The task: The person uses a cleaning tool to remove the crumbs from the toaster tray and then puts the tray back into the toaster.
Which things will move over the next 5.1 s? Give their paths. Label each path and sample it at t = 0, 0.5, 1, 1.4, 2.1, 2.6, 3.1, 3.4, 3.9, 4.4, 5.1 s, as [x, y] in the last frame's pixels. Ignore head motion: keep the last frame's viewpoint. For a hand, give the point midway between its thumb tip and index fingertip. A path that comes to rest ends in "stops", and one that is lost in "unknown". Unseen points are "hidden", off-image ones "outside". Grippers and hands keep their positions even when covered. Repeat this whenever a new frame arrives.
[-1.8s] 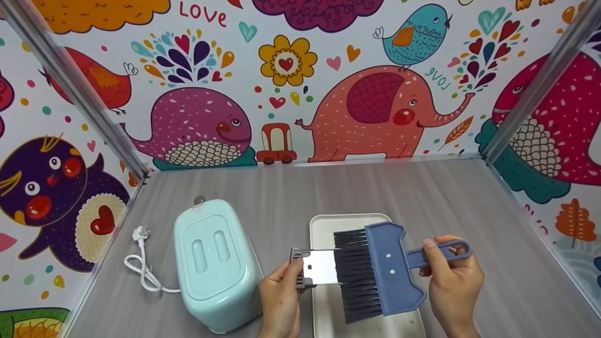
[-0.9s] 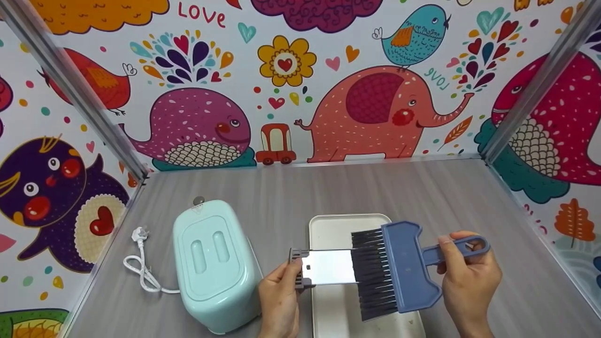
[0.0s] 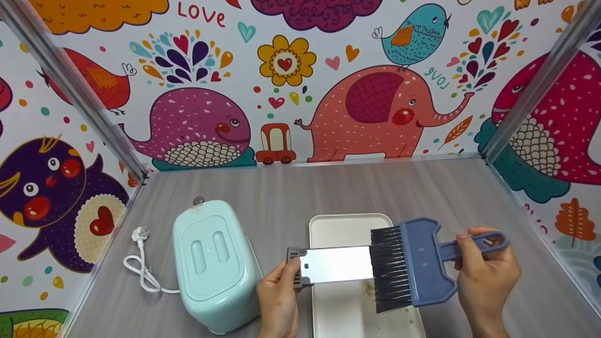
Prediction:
blue hand brush with black bristles: [426, 262] [429, 263] [432, 266] [435, 266] [404, 260] [381, 272] [373, 274] [376, 275] [394, 272] [413, 269] [428, 266]
metal crumb tray with gray handle: [332, 265] [332, 264] [331, 261] [331, 260] [331, 264] [317, 268] [311, 270] [314, 270] [331, 268] stops
right hand: [465, 235] [469, 235] [469, 236] [475, 236] [447, 238] [421, 248] [411, 251] [412, 252] [431, 246] [449, 240] [465, 237]

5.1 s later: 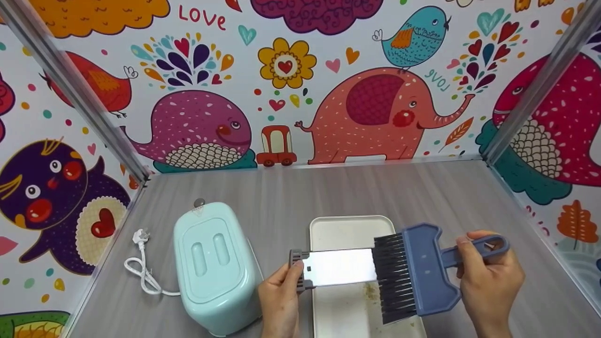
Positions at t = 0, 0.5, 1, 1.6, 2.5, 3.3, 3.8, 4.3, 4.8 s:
blue hand brush with black bristles: [429, 269] [428, 275] [435, 274] [394, 266] [370, 274] [391, 269] [403, 268] [417, 266] [425, 265]
metal crumb tray with gray handle: [333, 268] [332, 265] [332, 264] [326, 267] [307, 271] [329, 269] stops
right hand: [466, 240] [463, 242] [473, 242] [439, 244] [406, 252] [427, 247] [440, 243] [454, 240] [462, 237]

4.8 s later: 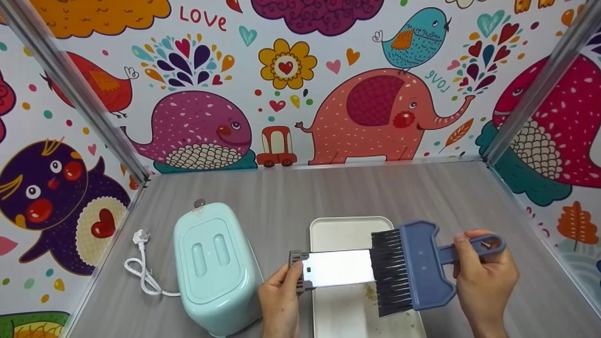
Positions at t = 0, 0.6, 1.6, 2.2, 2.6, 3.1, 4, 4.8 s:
blue hand brush with black bristles: [425, 266] [426, 272] [429, 268] [388, 268] [375, 273] [378, 273] [396, 269] [418, 265]
metal crumb tray with gray handle: [332, 268] [332, 266] [331, 266] [318, 270] [311, 273] [314, 274] [333, 272] [334, 271]
right hand: [462, 238] [459, 239] [473, 241] [429, 250] [414, 255] [415, 256] [434, 248] [453, 241]

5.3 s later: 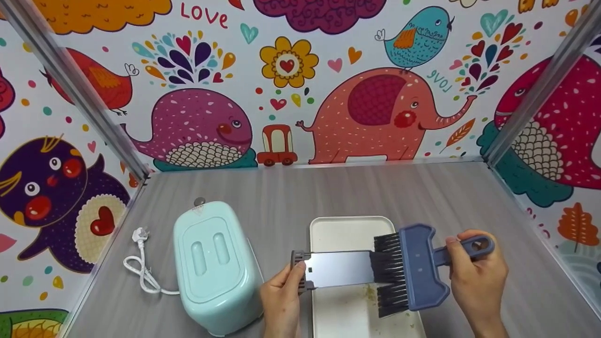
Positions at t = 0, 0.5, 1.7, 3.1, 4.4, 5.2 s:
blue hand brush with black bristles: [422, 268] [422, 273] [449, 263] [479, 257] [470, 264] [471, 267]
metal crumb tray with gray handle: [334, 269] [334, 268] [336, 268] [335, 268] [337, 269] [345, 261]
right hand: [455, 241] [451, 243] [481, 254] [491, 277] [474, 319] [431, 267]

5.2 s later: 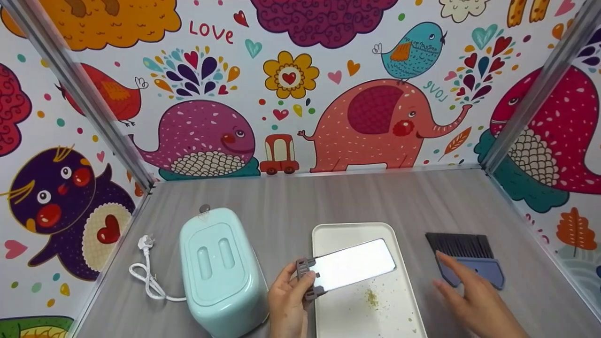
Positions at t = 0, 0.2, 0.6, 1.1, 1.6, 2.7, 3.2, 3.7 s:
metal crumb tray with gray handle: [347, 266] [351, 270] [351, 267] [353, 270] [361, 271] [362, 266] [362, 270] [356, 276]
left hand: [308, 269] [311, 270] [315, 273] [320, 279] [326, 285] [343, 300] [321, 311] [254, 316]
right hand: [432, 271] [417, 269] [386, 275] [363, 286] [355, 293] [359, 295] [367, 295] [361, 306]

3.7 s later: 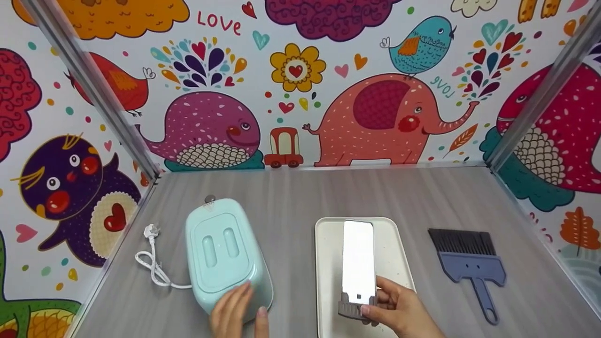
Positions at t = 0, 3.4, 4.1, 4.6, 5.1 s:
metal crumb tray with gray handle: [358, 269] hidden hidden hidden [256, 335]
left hand: [257, 303] [201, 277] stops

